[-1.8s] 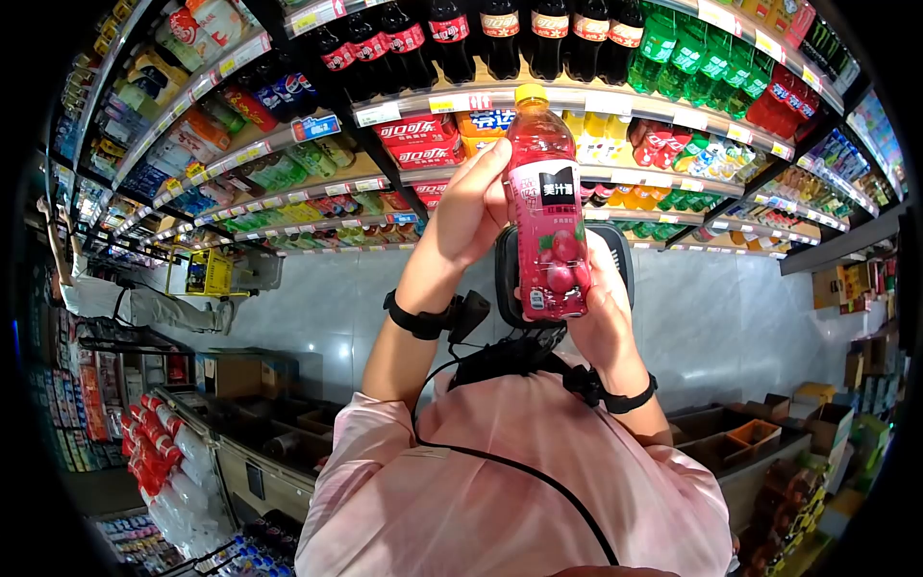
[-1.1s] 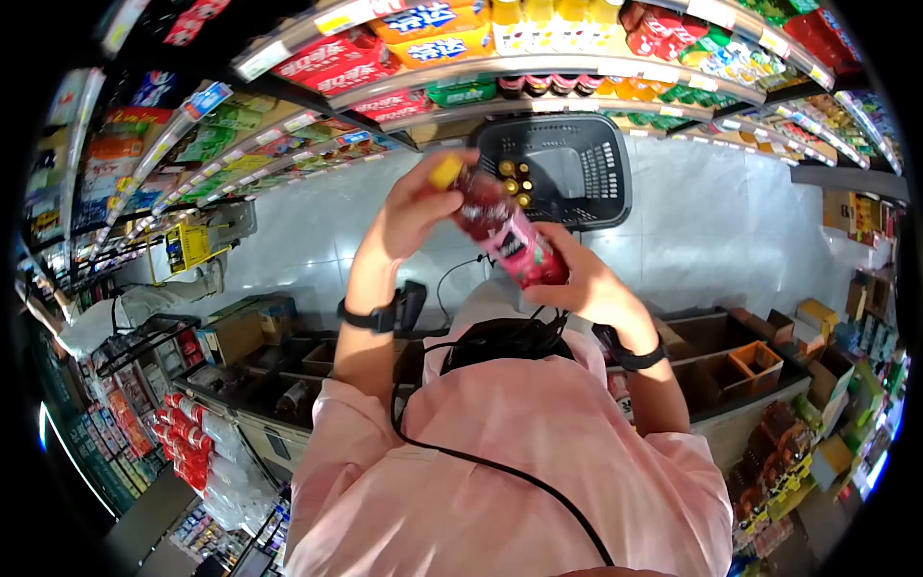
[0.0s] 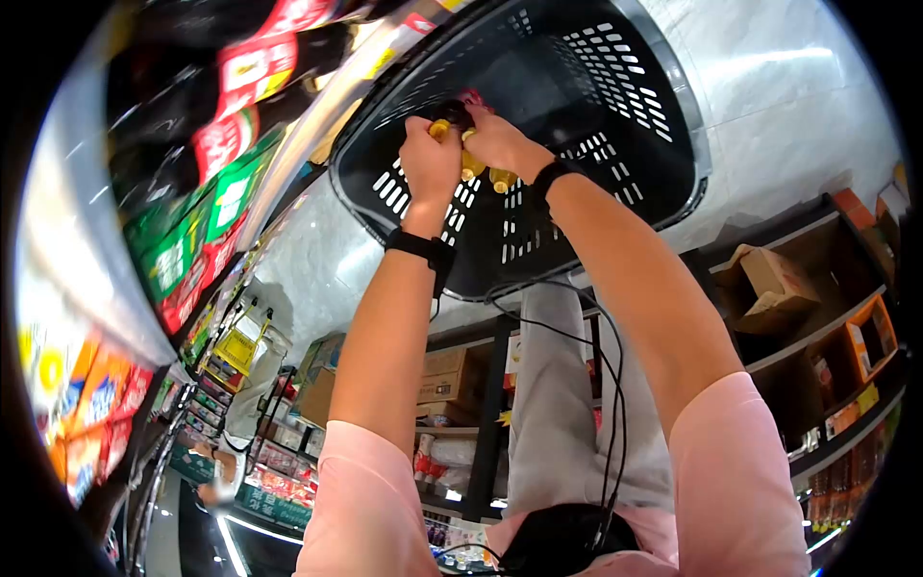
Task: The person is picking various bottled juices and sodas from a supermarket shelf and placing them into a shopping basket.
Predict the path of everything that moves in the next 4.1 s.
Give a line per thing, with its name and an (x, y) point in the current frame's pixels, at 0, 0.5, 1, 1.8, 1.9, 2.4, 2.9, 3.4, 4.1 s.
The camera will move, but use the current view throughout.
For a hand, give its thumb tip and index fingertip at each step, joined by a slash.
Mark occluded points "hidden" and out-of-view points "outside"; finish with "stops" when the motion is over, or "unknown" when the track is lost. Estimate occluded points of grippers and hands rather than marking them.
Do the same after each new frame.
red grape juice bottle with yellow cap: (453, 115) (459, 98) (458, 101) (487, 79) (481, 82) (455, 96) (449, 104) (451, 109) (461, 102)
left hand: (455, 120)/(433, 122) (458, 102)/(435, 115) (442, 132)/(421, 120) (468, 131)/(467, 120) (469, 134)/(466, 122) (452, 124)/(443, 105) (432, 120)/(420, 112) (444, 120)/(431, 114) (452, 113)/(439, 105)
right hand: (460, 125)/(460, 99) (464, 127)/(461, 99) (483, 171)/(470, 134) (519, 60)/(528, 54) (523, 64)/(518, 57) (442, 110)/(433, 95) (454, 125)/(440, 102) (456, 145)/(458, 118) (468, 152)/(462, 130)

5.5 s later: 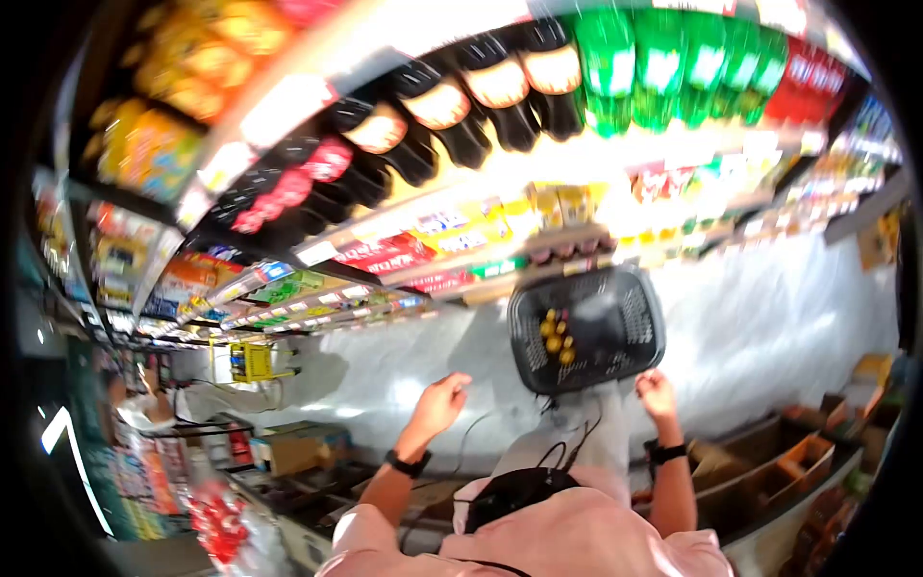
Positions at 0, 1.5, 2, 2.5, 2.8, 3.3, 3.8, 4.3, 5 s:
green grape juice bottle with yellow cap: hidden hidden (397, 286) (397, 394) (386, 407) (457, 405) (580, 441) (586, 353) (580, 353)

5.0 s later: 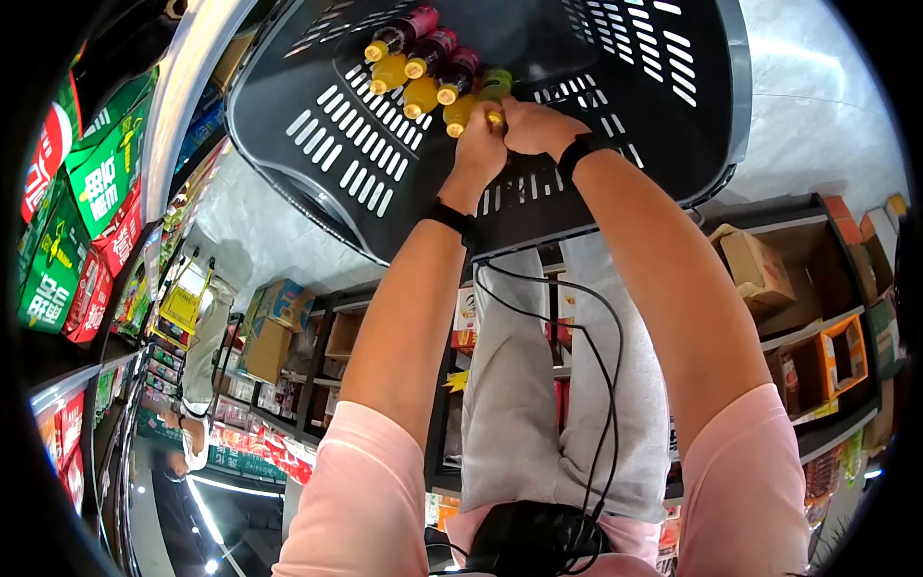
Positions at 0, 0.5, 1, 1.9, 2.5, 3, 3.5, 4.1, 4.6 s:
left hand: (501, 119)/(498, 103) (500, 142)/(487, 107) (338, 541)/(327, 531) unknown
right hand: (508, 129)/(507, 108) (512, 140)/(511, 121) outside unknown

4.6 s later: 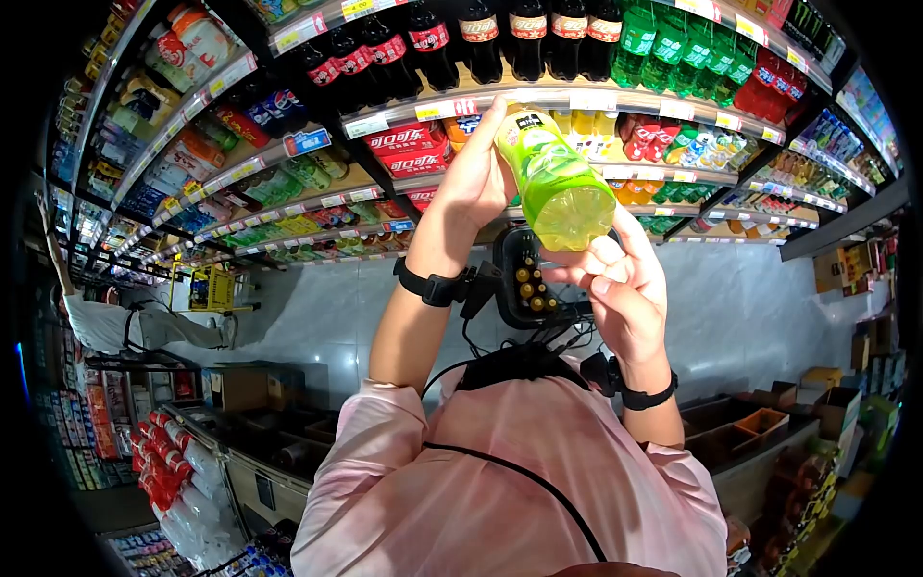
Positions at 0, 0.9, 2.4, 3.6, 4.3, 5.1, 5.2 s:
green grape juice bottle with yellow cap: (551, 176) (545, 166) (582, 276) (554, 293) (587, 270) hidden hidden
left hand: (492, 91)/(548, 108) (521, 88)/(536, 73) (590, 279)/(583, 271) (556, 290)/(554, 287) (532, 235)/(536, 233) outside outside
right hand: (600, 274)/(600, 187) (564, 258)/(570, 198) (591, 289)/(589, 272) (560, 290)/(560, 286) (641, 266)/(629, 272) outside outside

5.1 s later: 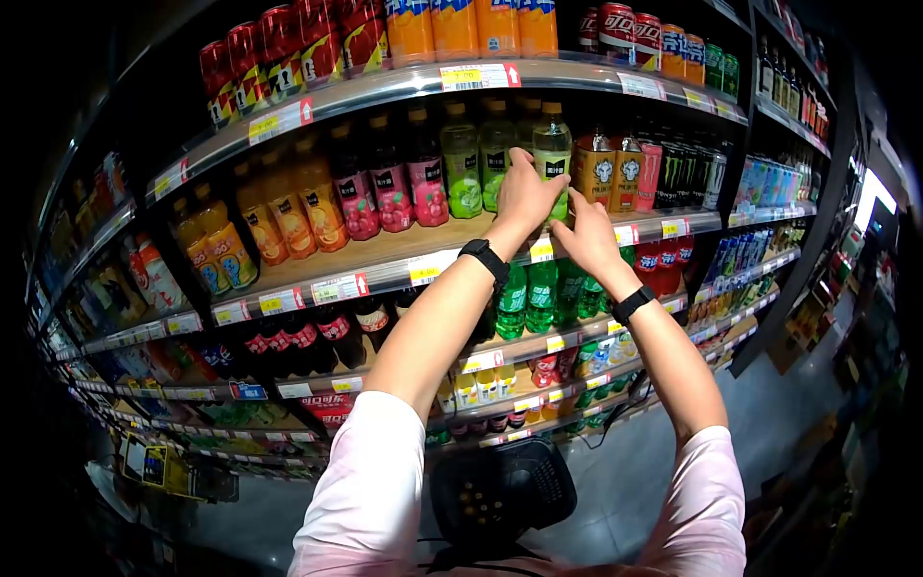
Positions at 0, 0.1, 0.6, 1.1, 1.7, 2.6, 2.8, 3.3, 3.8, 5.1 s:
green grape juice bottle with yellow cap: (552, 159) (552, 160) (499, 209) (440, 424) (421, 445) (411, 464) (407, 473) (401, 486) (398, 486) (481, 531)
left hand: (563, 172)/(528, 157) (564, 175)/(529, 159) (524, 266)/(501, 227) (390, 427)/(403, 397) (354, 420)/(386, 405) (354, 437)/(377, 421) (349, 454)/(372, 435) (346, 465)/(372, 445) (349, 463)/(371, 443) (474, 529)/(468, 520)
right hand: (559, 218)/(576, 184) (560, 223)/(575, 188) (540, 294)/(553, 237) (436, 512)/(436, 464) (417, 539)/(422, 488) (415, 546)/(416, 501) (415, 552)/(413, 507) (412, 559)/(410, 512) (412, 555)/(412, 510) (486, 532)/(481, 516)

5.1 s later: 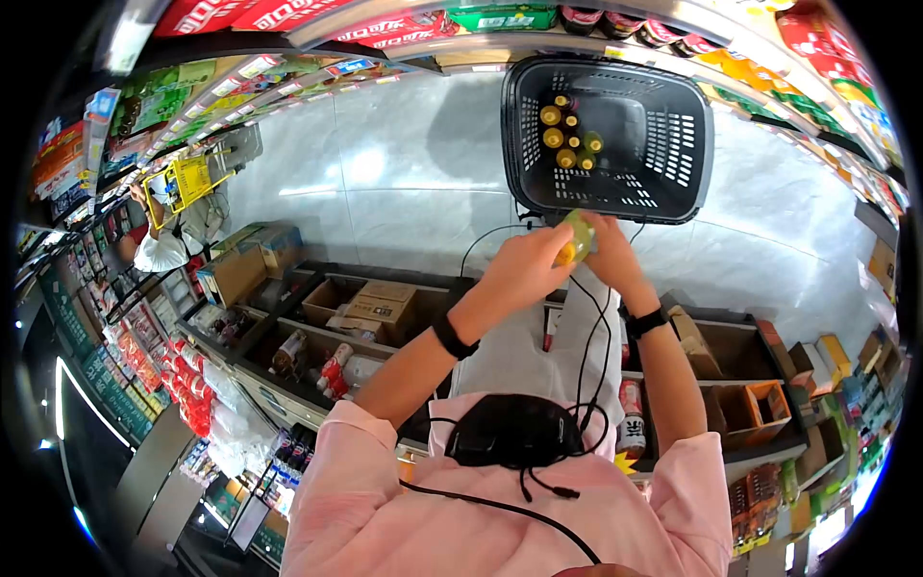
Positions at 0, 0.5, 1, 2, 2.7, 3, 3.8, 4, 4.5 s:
green grape juice bottle with yellow cap: (575, 238) (601, 128) (596, 129) (587, 166) (587, 166) (587, 166) (587, 166) (587, 166) hidden
left hand: (573, 265)/(568, 240) (610, 137)/(611, 125) (596, 126)/(591, 116) (560, 198)/(548, 203) (466, 334)/(445, 322) (397, 373)/(392, 347) (376, 390)/(369, 372) (338, 402)/(336, 382) unknown
right hand: (581, 242)/(584, 209) (601, 149)/(611, 126) (593, 133)/(598, 113) (694, 251)/(688, 243) unknown

